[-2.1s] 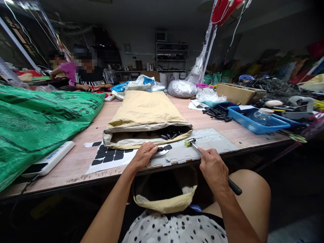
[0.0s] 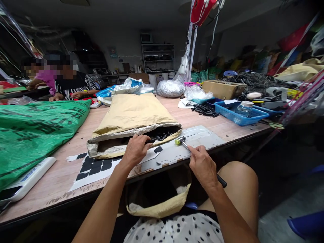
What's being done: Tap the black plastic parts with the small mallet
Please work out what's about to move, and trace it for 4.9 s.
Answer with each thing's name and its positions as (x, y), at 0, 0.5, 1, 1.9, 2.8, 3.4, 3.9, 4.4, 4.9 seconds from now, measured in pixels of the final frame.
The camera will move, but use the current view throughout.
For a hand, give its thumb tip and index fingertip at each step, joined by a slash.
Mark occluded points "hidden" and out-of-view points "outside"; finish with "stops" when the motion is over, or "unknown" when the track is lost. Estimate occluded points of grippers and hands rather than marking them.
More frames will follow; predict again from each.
small yellow-headed mallet: (188, 149) (182, 148) (153, 159) (195, 148) (194, 148) (194, 147) (195, 148) (194, 147) (171, 155)
black plastic part: (151, 140) (148, 155) (145, 156) (146, 151) (160, 189) hidden hidden hidden hidden
black plastic part: hidden hidden hidden hidden hidden hidden (140, 150) (147, 155) (150, 155)
left hand: (151, 144)/(151, 142) (150, 158)/(150, 155) (150, 158)/(149, 159) (144, 148)/(148, 157) (162, 194)/(163, 195) (125, 137)/(121, 140) (141, 153)/(140, 150) (145, 156)/(148, 152) (152, 158)/(152, 154)
right hand: (194, 153)/(188, 147) (186, 153)/(181, 145) (165, 166)/(154, 157) (200, 152)/(196, 146) (199, 152)/(195, 146) (199, 152)/(195, 146) (200, 152)/(195, 146) (200, 152)/(195, 146) (178, 162)/(171, 154)

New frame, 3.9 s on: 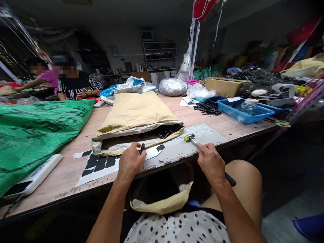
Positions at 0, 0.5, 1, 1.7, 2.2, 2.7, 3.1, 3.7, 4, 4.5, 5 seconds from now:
small yellow-headed mallet: (196, 146) (196, 146) (173, 153) (165, 152) (186, 147) (191, 146) stops
black plastic part: (142, 148) (149, 153) (152, 153) (152, 152) (155, 151) (153, 151) (153, 151) (168, 180) hidden hidden hidden
left hand: (143, 151)/(142, 148) (147, 154)/(150, 150) (154, 156)/(154, 152) (152, 156)/(152, 153) (150, 149)/(150, 157) (149, 147)/(150, 158) (149, 147)/(150, 158) (165, 184)/(164, 183) (168, 177)/(168, 179) (156, 137)/(160, 135) (152, 154)/(152, 151)
right hand: (201, 150)/(197, 144) (202, 150)/(197, 144) (180, 160)/(172, 152) (173, 161)/(165, 151) (192, 152)/(186, 144) (197, 151)/(191, 145) stops

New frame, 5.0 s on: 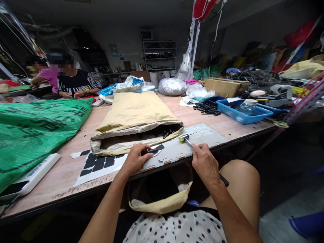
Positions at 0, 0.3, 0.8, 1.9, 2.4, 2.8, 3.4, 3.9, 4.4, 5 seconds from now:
small yellow-headed mallet: (191, 146) (189, 146) (156, 152) (187, 146) (191, 146) (191, 146) (191, 146) (191, 146) (191, 145) (163, 155)
black plastic part: (148, 151) (149, 151) (148, 151) (152, 151) (151, 149) (158, 158) hidden hidden hidden hidden
black plastic part: hidden hidden hidden hidden hidden hidden hidden (140, 136) (149, 153) (150, 153)
left hand: (152, 154)/(151, 151) (151, 154)/(151, 151) (152, 154)/(151, 153) (151, 152)/(152, 152) (148, 146)/(148, 155) (155, 156)/(157, 160) (151, 146)/(152, 151) (141, 138)/(142, 136) (154, 155)/(154, 147) (151, 156)/(154, 152)
right hand: (196, 151)/(191, 144) (193, 151)/(188, 144) (167, 162)/(157, 151) (193, 152)/(188, 144) (197, 151)/(192, 144) (197, 151)/(192, 144) (197, 151)/(192, 144) (197, 151)/(192, 144) (197, 152)/(192, 144) (171, 160)/(162, 151)

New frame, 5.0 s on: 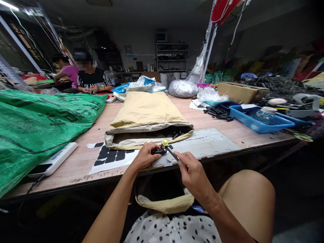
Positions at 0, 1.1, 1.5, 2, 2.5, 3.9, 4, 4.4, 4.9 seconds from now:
small yellow-headed mallet: (173, 155) (185, 148) (200, 149) (200, 149) (200, 149) (202, 149) (200, 150) (178, 153) (173, 151)
black plastic part: (159, 152) (159, 152) (162, 149) (161, 149) (178, 185) hidden hidden hidden hidden
left hand: (160, 155)/(162, 151) (159, 155)/(162, 151) (160, 150)/(162, 150) (159, 146)/(160, 154) (175, 187)/(175, 186) (161, 152)/(159, 148) (161, 154)/(160, 151) stops
right hand: (181, 160)/(172, 151) (193, 156)/(186, 147) (206, 156)/(201, 149) (206, 156)/(201, 149) (206, 156)/(201, 149) (206, 156)/(202, 148) (205, 156)/(201, 149) (185, 158)/(177, 149) (180, 160)/(171, 150)

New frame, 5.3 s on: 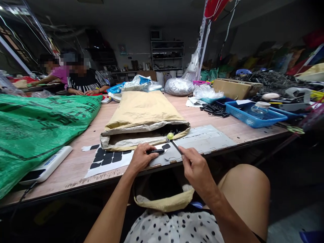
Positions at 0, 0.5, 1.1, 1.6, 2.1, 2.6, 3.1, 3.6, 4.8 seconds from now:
small yellow-headed mallet: (177, 148) (204, 146) (203, 144) (203, 145) (203, 146) (203, 145) (180, 151) (165, 156) (203, 149)
black plastic part: (156, 151) (159, 150) (174, 173) hidden hidden hidden hidden hidden hidden
left hand: (157, 154)/(157, 152) (155, 149)/(157, 153) (169, 175)/(170, 172) (157, 147)/(155, 154) (140, 134)/(136, 134) (159, 153)/(158, 150) (159, 154)/(158, 151) (158, 154)/(159, 154) (155, 155)/(158, 151)
right hand: (185, 156)/(176, 147) (208, 151)/(204, 145) (208, 152)/(204, 144) (208, 151)/(204, 144) (208, 150)/(204, 144) (208, 152)/(204, 144) (187, 157)/(180, 148) (174, 163)/(164, 154) (208, 154)/(203, 147)

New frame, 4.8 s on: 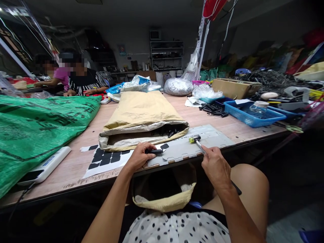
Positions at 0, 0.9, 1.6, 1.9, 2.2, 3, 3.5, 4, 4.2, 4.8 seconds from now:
small yellow-headed mallet: (201, 148) (202, 147) (201, 146) (201, 148) (194, 146) (169, 152) (190, 148) (199, 147) stops
black plastic part: hidden hidden (159, 138) (154, 150) (154, 153) (154, 153) (155, 152) (156, 151) (156, 151) (160, 156)
left hand: (154, 155)/(156, 151) (176, 153)/(175, 153) (157, 140)/(157, 139) (154, 152)/(154, 150) (155, 155)/(156, 152) (156, 156)/(156, 153) (155, 153)/(156, 153) (154, 149)/(154, 155) (153, 148)/(151, 157) (157, 153)/(155, 162)
right hand: (207, 153)/(202, 147) (207, 154)/(201, 146) (207, 154)/(201, 146) (205, 154)/(202, 146) (199, 153)/(195, 144) (176, 162)/(167, 150) (197, 154)/(191, 146) (204, 153)/(199, 146) stops

